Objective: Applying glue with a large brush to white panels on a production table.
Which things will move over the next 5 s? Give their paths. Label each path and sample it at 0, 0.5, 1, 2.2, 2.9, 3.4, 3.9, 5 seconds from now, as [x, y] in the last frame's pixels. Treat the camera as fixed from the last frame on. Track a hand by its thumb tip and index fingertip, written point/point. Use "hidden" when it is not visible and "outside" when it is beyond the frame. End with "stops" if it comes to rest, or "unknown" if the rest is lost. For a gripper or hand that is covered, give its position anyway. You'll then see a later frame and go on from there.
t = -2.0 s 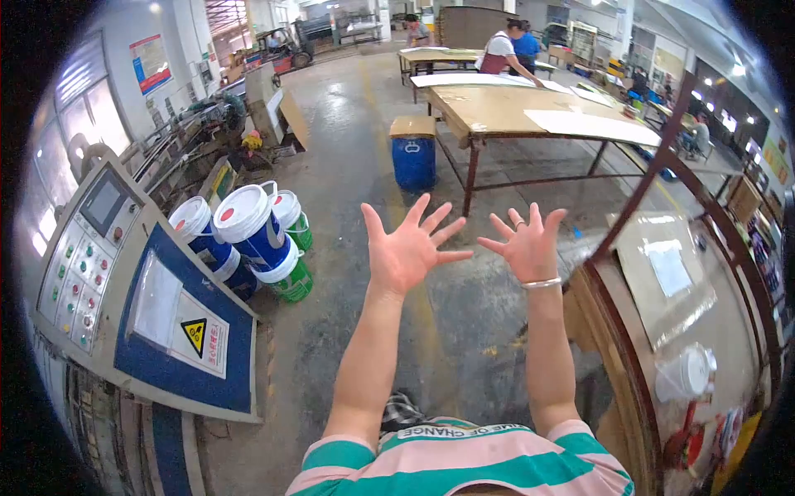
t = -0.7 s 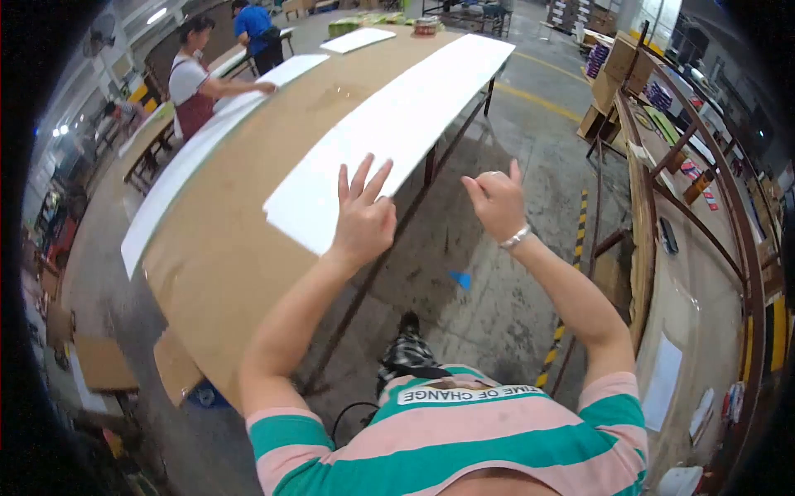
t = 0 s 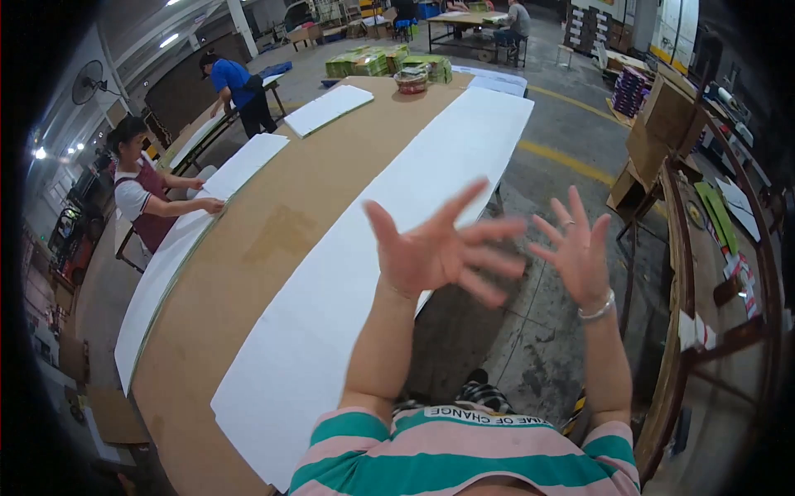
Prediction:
tape-wrapped glue pot with handle: [411, 82] [411, 82] [411, 82] [408, 88] [399, 85] [374, 122] [354, 136] hidden
left hand: [372, 200]/[491, 197] [482, 73]/[501, 70] [530, 101]/[528, 92] [527, 230]/[529, 239] [566, 239]/[572, 246] [551, 307]/[553, 320] [480, 303]/[478, 321] [362, 333]/[345, 344]
right hand: [599, 212]/[567, 185] [547, 102]/[510, 110] [537, 84]/[530, 65] [421, 77]/[419, 75] [415, 93]/[415, 93] [391, 129]/[393, 127] [375, 141]/[379, 144] [455, 229]/[459, 231]

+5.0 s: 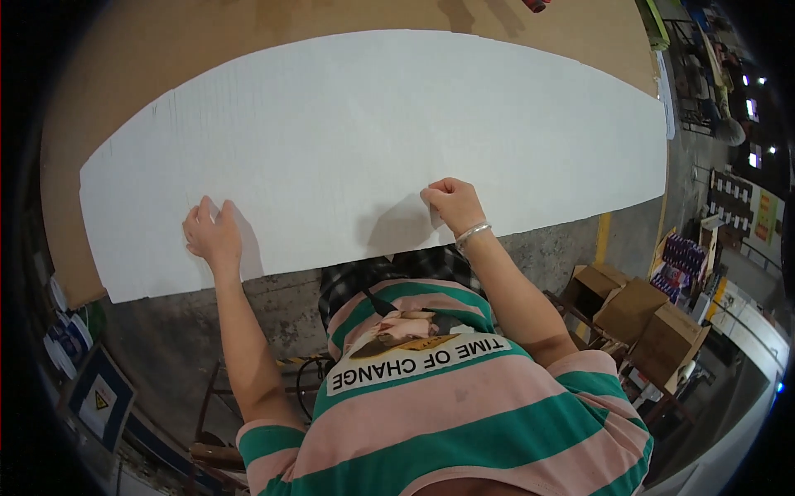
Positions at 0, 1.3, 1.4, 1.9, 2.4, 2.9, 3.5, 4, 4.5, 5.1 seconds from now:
left hand: [226, 204]/[204, 198] [224, 212]/[197, 205] [224, 213]/[197, 207] [228, 201]/[201, 195] [243, 208]/[216, 201] [232, 196]/[204, 190] unknown
right hand: [427, 191]/[430, 192] [414, 201]/[415, 204] [414, 201]/[415, 204] [435, 175]/[428, 180] [406, 193]/[410, 197] [393, 185]/[400, 191] [396, 194]/[399, 202] [410, 192]/[412, 200] [387, 203]/[383, 210] [345, 200]/[347, 204]

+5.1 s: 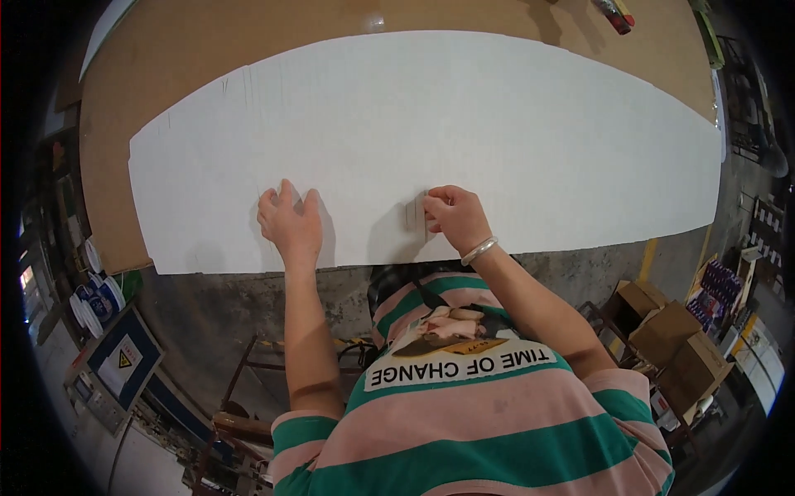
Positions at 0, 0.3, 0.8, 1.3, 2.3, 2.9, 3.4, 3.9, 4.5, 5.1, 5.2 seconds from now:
left hand: [312, 193]/[284, 182] [315, 197]/[287, 184] [316, 197]/[288, 182] [300, 191]/[286, 175] [270, 219]/[264, 201] [274, 217]/[268, 200] [272, 214]/[265, 197] [275, 216]/[268, 199] [275, 211]/[267, 201] [291, 153]/[273, 139] [287, 155]/[270, 142]
right hand: [426, 196]/[426, 199] [422, 200]/[428, 206] [418, 196]/[427, 204] [412, 193]/[418, 208] [356, 184]/[362, 193] [362, 181]/[366, 186] [377, 197]/[377, 204] [380, 207]/[378, 196] [380, 202]/[379, 187] [422, 197]/[424, 182] [426, 198]/[430, 184]

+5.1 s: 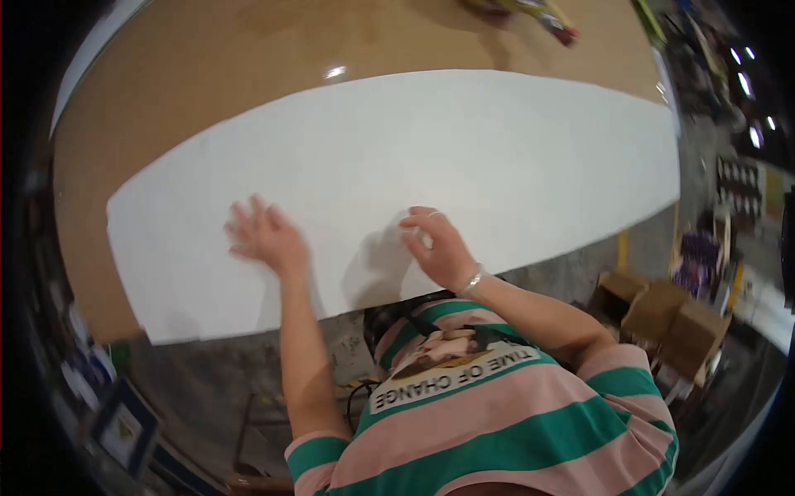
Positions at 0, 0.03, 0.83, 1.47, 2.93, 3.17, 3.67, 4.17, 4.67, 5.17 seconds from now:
left hand: [271, 211]/[253, 198] [268, 213]/[250, 201] [416, 189]/[413, 180] [442, 192]/[420, 167] [427, 192]/[393, 171] [422, 192]/[388, 172] [420, 186]/[388, 165] [473, 76]/[456, 74] [473, 68]/[459, 54] [309, 208]/[301, 198]
right hand: [404, 237]/[403, 223] [407, 238]/[408, 224] [539, 224]/[530, 222] [523, 218]/[514, 215] [508, 203]/[509, 209] [515, 201]/[513, 203] [541, 226]/[535, 227] [497, 298]/[490, 299] [513, 292]/[502, 296] [545, 202]/[535, 207]

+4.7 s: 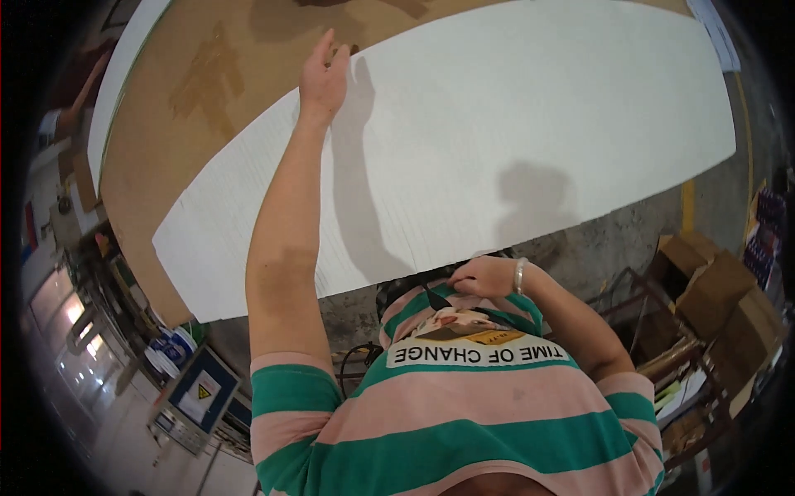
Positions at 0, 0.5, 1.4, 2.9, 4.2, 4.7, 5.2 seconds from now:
tape-wrapped glue pot with handle: outside outside outside outside [241, 2] stops
left hand: [339, 48]/[333, 35] [255, 226]/[251, 218] [255, 307]/[253, 303] [254, 296]/[252, 291] [263, 290]/[262, 284] [260, 285]/[260, 278] [263, 282]/[263, 275]
right hand: [457, 287]/[453, 287] [473, 181]/[471, 185] outside [254, 40]/[245, 33] outside outside outside

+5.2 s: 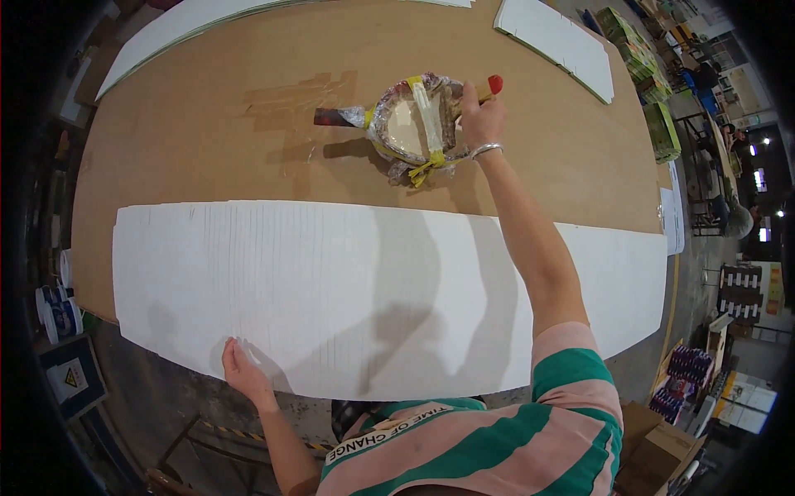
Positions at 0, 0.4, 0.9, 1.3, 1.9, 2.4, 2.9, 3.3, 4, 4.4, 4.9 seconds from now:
wide brush with red-tipped wooden handle: [461, 107] [474, 105] [475, 102] [471, 107] [528, 80] [282, 236] [253, 254] [284, 260] [282, 266] [236, 243] [381, 279]
left hand: [234, 348]/[233, 340] [235, 346]/[234, 339] [236, 348]/[235, 341] [239, 353]/[238, 346] [224, 358]/[218, 351] [197, 310]/[191, 298] [201, 307]/[182, 294] [203, 310]/[188, 295] [205, 309]/[189, 294] [202, 308]/[187, 293] [195, 314]/[184, 301]
right hand: [455, 88]/[461, 107] [490, 80]/[481, 98] [504, 69]/[494, 85] [512, 80]/[499, 92] [566, 68]/[544, 73] [231, 227]/[237, 239] [202, 273]/[211, 276] [231, 281]/[240, 284] [226, 289]/[236, 290] [203, 278]/[206, 272] [324, 314]/[327, 308]

